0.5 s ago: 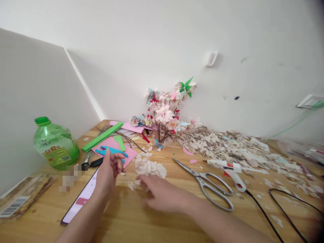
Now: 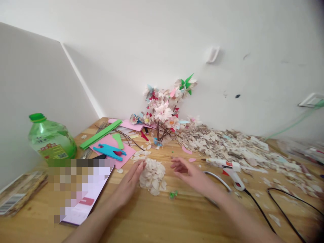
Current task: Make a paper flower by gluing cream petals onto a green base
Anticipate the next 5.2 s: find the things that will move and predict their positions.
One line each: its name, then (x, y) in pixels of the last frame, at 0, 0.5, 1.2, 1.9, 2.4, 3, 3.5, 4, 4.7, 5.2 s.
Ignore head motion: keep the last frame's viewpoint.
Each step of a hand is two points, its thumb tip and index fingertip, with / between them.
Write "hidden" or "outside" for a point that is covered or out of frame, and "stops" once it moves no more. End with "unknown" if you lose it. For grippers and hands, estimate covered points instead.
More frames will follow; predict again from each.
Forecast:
cream petal: hidden hidden hidden hidden hidden hidden hidden (157, 175) (176, 178) hidden
left hand: (141, 165)/(145, 160) (146, 180)/(153, 165) (148, 175)/(154, 162) (149, 180)/(158, 163) (145, 182)/(156, 161) (146, 183)/(158, 161) (145, 180)/(160, 163) (159, 173)/(152, 162) (168, 184)/(159, 166) (154, 193)/(162, 173)
right hand: (176, 172)/(171, 164) (189, 180)/(185, 172) (188, 185)/(183, 177) (187, 186)/(182, 177) (187, 186)/(182, 177) (187, 186)/(182, 177) (188, 182)/(184, 176) (185, 182)/(184, 176) (179, 183)/(184, 176) (171, 175)/(164, 164)

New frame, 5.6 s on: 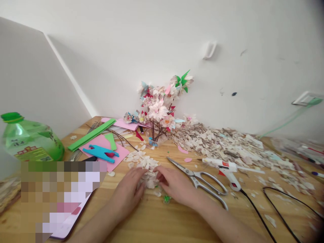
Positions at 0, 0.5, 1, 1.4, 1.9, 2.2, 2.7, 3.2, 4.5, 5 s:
white hot glue gun: (225, 168) (225, 168) (225, 168) (225, 168) (225, 168) (225, 168) (225, 168) (226, 168) (193, 195) (193, 195)
cream petal: hidden hidden (149, 179) (149, 178) (152, 180) (152, 183) (152, 182) (155, 182) stops
left hand: (142, 183)/(150, 172) (142, 178)/(145, 164) (148, 178)/(139, 164) (147, 176)/(137, 164) (152, 181)/(139, 163) (153, 184)/(143, 164) (151, 181)/(142, 166) (154, 181)/(144, 165) (156, 183)/(145, 170) (156, 183)/(145, 170)
right hand: (163, 184)/(153, 175) (158, 177)/(159, 168) (155, 181)/(154, 170) (161, 179)/(159, 167) (155, 182)/(157, 170) (156, 186)/(156, 171) (173, 184)/(171, 175) (231, 180)/(238, 179) (189, 199)/(193, 204) (188, 199)/(194, 203)

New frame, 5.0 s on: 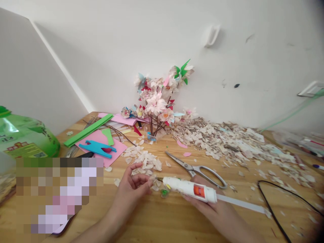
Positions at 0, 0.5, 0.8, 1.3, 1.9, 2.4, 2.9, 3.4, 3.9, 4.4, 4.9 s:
white hot glue gun: (191, 190) (192, 190) (191, 191) (191, 191) (193, 191) (217, 164) (217, 162) (219, 163) stops
green flower base: (165, 192) (165, 192) (165, 192) (165, 192) (165, 192) (165, 192) (165, 192) (165, 191) (174, 184) (172, 185) (171, 186)
cream petal: (153, 178) (154, 178) (153, 178) (153, 178) (154, 179) (153, 178) (152, 179) (152, 178) (153, 179) (157, 191) (158, 192)
left hand: (153, 179)/(142, 166) (154, 179)/(142, 166) (155, 178)/(142, 165) (155, 178)/(142, 166) (155, 179)/(143, 167) (154, 178)/(142, 166) (151, 178)/(140, 165) (151, 178)/(141, 164) (152, 178)/(142, 165) (158, 190)/(150, 179) (158, 191)/(151, 180)
right hand: (186, 194)/(192, 198) (187, 193)/(193, 198) (188, 193)/(193, 199) (188, 195)/(193, 198) (190, 194)/(196, 199) (212, 169)/(209, 166) (217, 172)/(226, 173) (177, 194)/(167, 189) (172, 190)/(177, 179) (167, 192)/(176, 181) (167, 193)/(178, 183)

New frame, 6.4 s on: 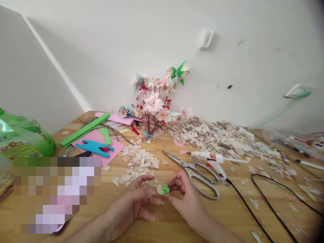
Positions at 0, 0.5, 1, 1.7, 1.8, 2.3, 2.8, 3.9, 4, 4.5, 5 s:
cream petal: (160, 190) (161, 190) (160, 196) (159, 196) (159, 194) (160, 196) (160, 196) (164, 190) (163, 192) (162, 193) (162, 195)
left hand: (156, 191)/(153, 177) (164, 193)/(150, 171) (165, 194)/(148, 171) (163, 196)/(148, 169) (160, 197)/(148, 168) (154, 200)/(155, 176) (156, 198)/(156, 179) (164, 194)/(152, 172) (166, 196)/(152, 173) (163, 194)/(149, 172) (163, 194)/(148, 171)
right hand: (163, 192)/(171, 184) (160, 196)/(172, 182) (164, 193)/(175, 184) (167, 192)/(175, 186) (168, 191)/(176, 185) (169, 191)/(175, 185) (169, 192)/(174, 186) (164, 197)/(173, 180) (163, 198)/(173, 181) stops

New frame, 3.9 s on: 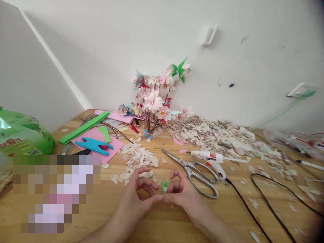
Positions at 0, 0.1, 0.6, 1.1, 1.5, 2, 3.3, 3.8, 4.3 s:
green flower base: (165, 186) (164, 186) (163, 188) (163, 190) (163, 193) (162, 193) (161, 192) (156, 195) (156, 195)
cream petal: (163, 189) (162, 190) (161, 192) (161, 194) (160, 197) (159, 197) (159, 195) (153, 197) (153, 197)
left hand: (163, 193)/(150, 171) (165, 194)/(151, 171) (162, 193)/(148, 170) (161, 192)/(147, 169) (162, 195)/(146, 167) (165, 190)/(142, 167) (80, 144)/(106, 137) (82, 145)/(109, 138) (114, 153)/(113, 142)
right hand: (163, 196)/(172, 179) (162, 197)/(172, 179) (159, 198)/(173, 180) (160, 197)/(173, 181) (167, 193)/(174, 186) (169, 191)/(173, 194) (166, 198)/(165, 182) (168, 204)/(166, 178) (168, 182)/(166, 171)

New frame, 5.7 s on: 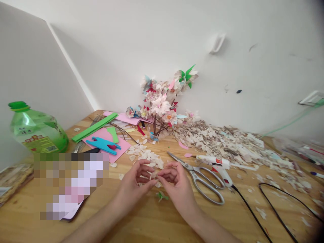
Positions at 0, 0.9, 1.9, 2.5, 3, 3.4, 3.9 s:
cream petal: hidden hidden hidden hidden (152, 167) (151, 174) (151, 175)
left hand: (156, 180)/(150, 165) (153, 176)/(147, 164) (133, 184)/(149, 166) (133, 178)/(144, 160) (148, 169)/(142, 156) (151, 173)/(141, 158) (152, 175)/(143, 162)
right hand: (158, 176)/(166, 168) (159, 178)/(167, 169) (159, 182)/(152, 167) (161, 174)/(154, 164) (153, 171)/(158, 164) (154, 171)/(158, 165) (152, 171)/(159, 167)

